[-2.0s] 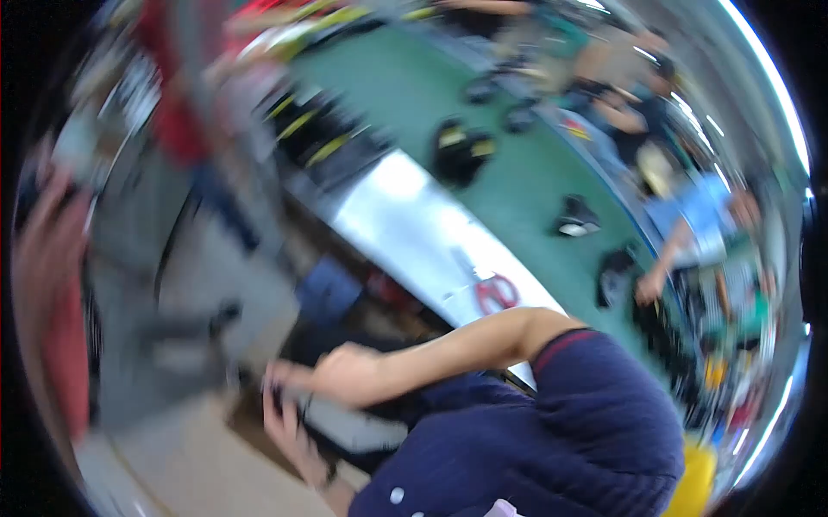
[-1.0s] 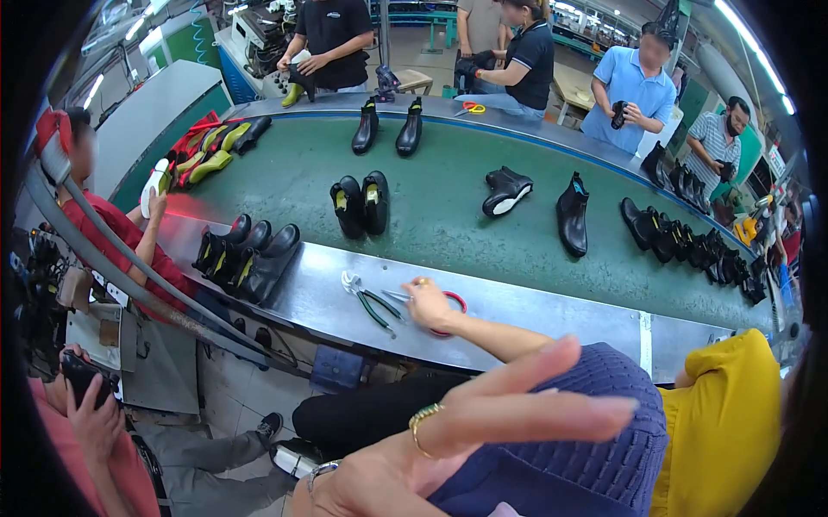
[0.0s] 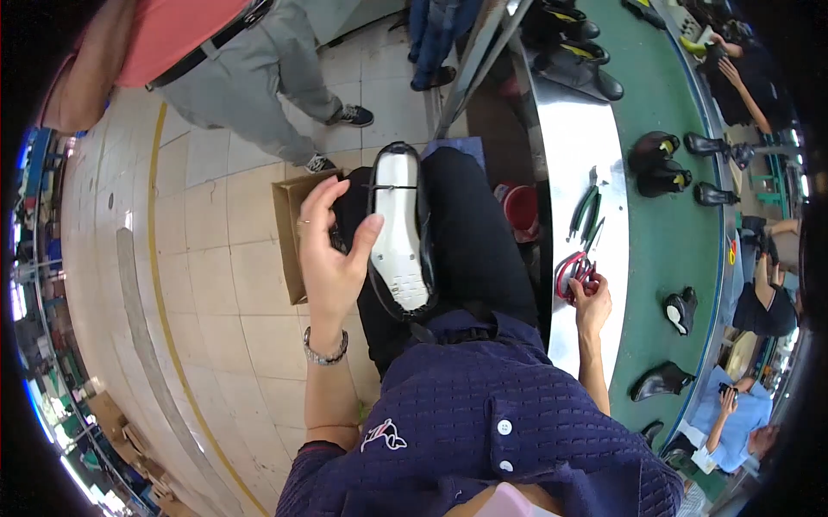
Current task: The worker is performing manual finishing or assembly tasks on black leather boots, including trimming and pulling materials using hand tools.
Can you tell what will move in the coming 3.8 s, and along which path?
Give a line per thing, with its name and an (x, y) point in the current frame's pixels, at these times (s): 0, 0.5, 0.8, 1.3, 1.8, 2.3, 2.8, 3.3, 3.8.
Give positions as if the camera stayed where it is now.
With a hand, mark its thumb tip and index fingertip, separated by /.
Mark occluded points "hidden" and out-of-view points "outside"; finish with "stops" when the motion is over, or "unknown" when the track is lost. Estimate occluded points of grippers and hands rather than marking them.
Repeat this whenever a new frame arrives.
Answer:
red-handled scissors: (578, 265) (528, 265) (464, 259) (603, 262) (601, 286) stops
green-handled lasting pliers: (587, 207) (587, 207) (587, 207) (587, 207) (587, 207) (605, 199) (563, 186) (515, 133) (499, 141)
black leather ankle boot: (399, 233) (412, 226) (412, 222) (412, 225) (412, 225) (421, 218) (459, 147) (453, 136) (452, 142)
left hand: (389, 226)/(363, 197) (395, 231)/(385, 218) (401, 219)/(385, 201) (389, 190)/(385, 186) (312, 218)/(285, 212) (412, 259)/(408, 274) (480, 122)/(473, 110) (469, 136)/(446, 102) (461, 168)/(452, 112)
right hand: (575, 280)/(594, 277) (552, 286)/(509, 286) (469, 250)/(455, 296) (590, 267)/(600, 268) (592, 225)/(612, 220) (613, 205)/(604, 204) (563, 201)/(564, 171) (511, 153)/(499, 118) (505, 165)/(497, 125)

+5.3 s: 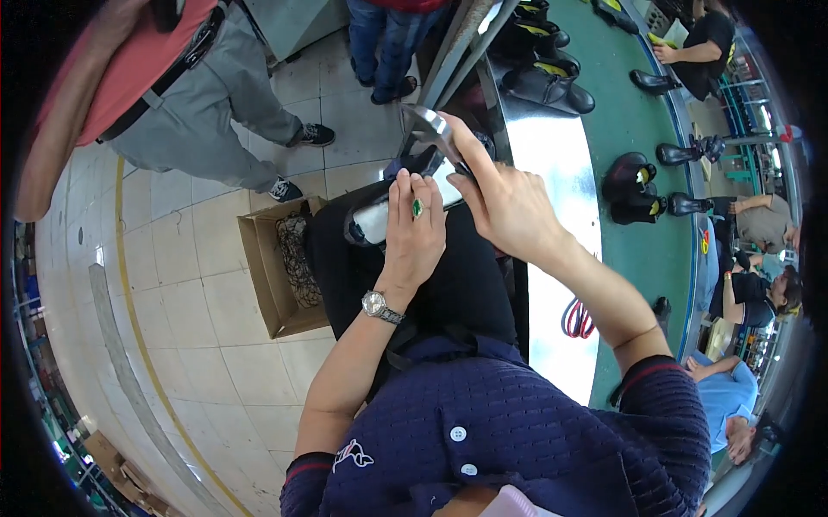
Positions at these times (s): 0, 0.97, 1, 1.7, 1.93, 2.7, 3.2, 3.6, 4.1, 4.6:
green-handled lasting pliers: (450, 149) (418, 164) (420, 161) (477, 229) (422, 290) (403, 296) (366, 257) (377, 268) (413, 317) (367, 340)
black leather ankle boot: (417, 194) (411, 188) (410, 191) (421, 249) (377, 278) (391, 275) (392, 282) (391, 280) stops
left hand: (436, 207)/(429, 177) (404, 230)/(385, 178) (398, 233)/(381, 182) (409, 278)/(344, 232) (347, 293)/(345, 282) (369, 258)/(364, 231) (383, 268)/(366, 235) (385, 285)/(365, 242) (352, 297)/(371, 262) (380, 300)/(365, 262)
right hand: (463, 185)/(450, 130) (438, 207)/(423, 145) (434, 206)/(424, 141) (482, 247)/(475, 207) (449, 312)/(424, 266) (444, 312)/(398, 280) (404, 256)/(346, 230) (423, 280)/(371, 250) (462, 311)/(392, 318) (420, 323)/(351, 312)

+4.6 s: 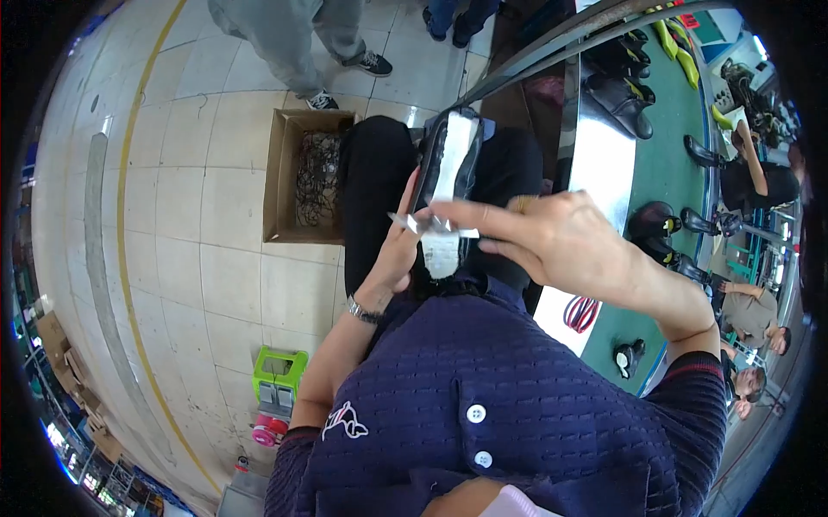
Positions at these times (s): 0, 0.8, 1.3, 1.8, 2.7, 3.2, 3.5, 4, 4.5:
green-handled lasting pliers: (453, 229) (424, 222) (434, 249) (483, 191) (506, 308) (514, 315) (508, 291) (511, 302) (509, 288)
black leather ankle boot: (448, 196) (447, 200) (426, 180) (408, 211) (461, 268) (472, 282) (468, 268) (470, 273) (465, 255)
left hand: (431, 215)/(418, 178) (434, 232)/(412, 186) (426, 256)/(424, 224) (395, 220)/(410, 183) (466, 245)/(454, 216) (486, 257)/(473, 244) (479, 229)/(469, 228) (480, 237)/(471, 240) (472, 211)/(463, 223)
right hand: (489, 239)/(438, 198) (472, 241)/(422, 196) (464, 269)/(422, 229) (479, 238)/(486, 190) (496, 291)/(485, 316) (499, 318)/(526, 339) (495, 296)/(520, 308) (495, 297)/(520, 330) (487, 281)/(516, 321)

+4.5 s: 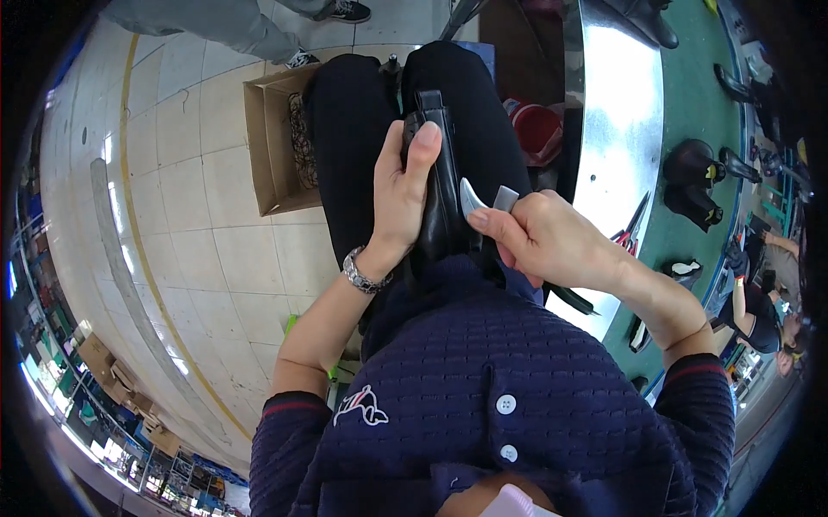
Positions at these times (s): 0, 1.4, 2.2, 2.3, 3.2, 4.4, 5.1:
green-handled lasting pliers: (505, 226) (607, 158) stops
black leather ankle boot: (437, 187) (538, 193) (601, 125) (628, 109) (691, 228) (695, 243) (695, 243)
black leather ankle boot: (692, 204) (692, 204) (692, 204) (692, 204) (692, 204) (542, 73) (532, 70)
left hand: (431, 124)/(431, 146) (396, 87)/(427, 85) (601, 45)/outside (642, 52)/outside (551, 134)/(562, 113) (584, 196)/(599, 47) (536, 152)/(532, 41)
right hand: (469, 220)/(523, 272) (534, 275)/(552, 219) (547, 218)/(592, 157) (568, 199)/(574, 144) (694, 220)/(695, 237) (715, 151)/(711, 83) (582, 180)/(628, 111)

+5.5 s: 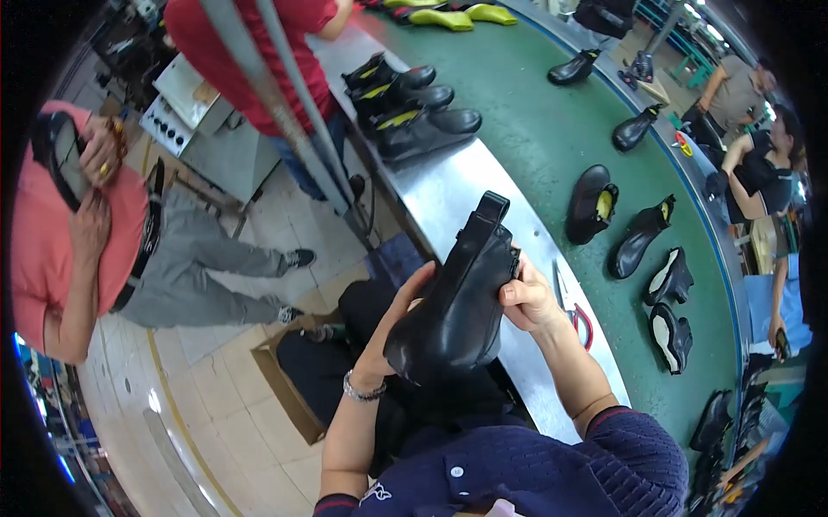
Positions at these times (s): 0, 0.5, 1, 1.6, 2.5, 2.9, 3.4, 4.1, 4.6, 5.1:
green-handled lasting pliers: (498, 280) (498, 280) (498, 280) (496, 278) (493, 275) (500, 267) (332, 342) (317, 338) (293, 323) (382, 266)
black leather ankle boot: (455, 297) (517, 109) (508, 118) stops
black leather ankle boot: (591, 203) (591, 203) (591, 203) (485, 288) (324, 374) (322, 379) (327, 371) (324, 369) (318, 367) (310, 367)
left hand: (437, 335)/(420, 267) (393, 328)/(388, 305) (385, 325)/(382, 303) (441, 345)/(452, 257) (334, 398)/(320, 367) (297, 359)/(314, 348) (298, 345)/(288, 321) (291, 328)/(294, 309) (292, 329)/(288, 306) (297, 359)/(272, 329)
right hand: (495, 296)/(476, 237) (504, 99)/(526, 88) (589, 206)/(609, 191) (542, 212)/(545, 227) (493, 280)/(497, 249) (504, 267)/(502, 257) (349, 365)/(340, 317) (337, 358)/(318, 314) (330, 334)/(287, 304) (389, 294)/(384, 245)

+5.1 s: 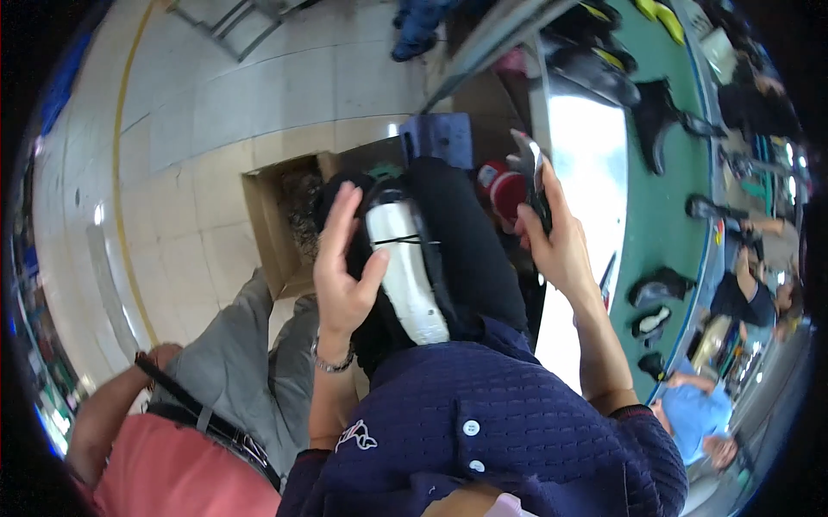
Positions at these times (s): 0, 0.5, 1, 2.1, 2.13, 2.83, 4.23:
red-handled scissors: (604, 282) (595, 298) (550, 325) (603, 253) (606, 257) (612, 274) (612, 274)
green-handled lasting pliers: (537, 187) (575, 206) (575, 206) (575, 206) (575, 206) (588, 209) (547, 152)
black leather ankle boot: (406, 265) (411, 275) (421, 279) (428, 271) (428, 271) (493, 203) (458, 162)
left hand: (384, 246)/(361, 192) (385, 244)/(381, 241) (386, 250)/(384, 246) (278, 248)/(239, 230) (315, 247)/(265, 228) (511, 214)/(491, 186) (469, 183)/(464, 138)
right hand: (522, 216)/(540, 162) (597, 293)/(613, 290) (556, 344)/(528, 315) (603, 261)/(614, 256) (607, 259)/(618, 253) (588, 199)/(580, 195) (552, 166)/(533, 109)

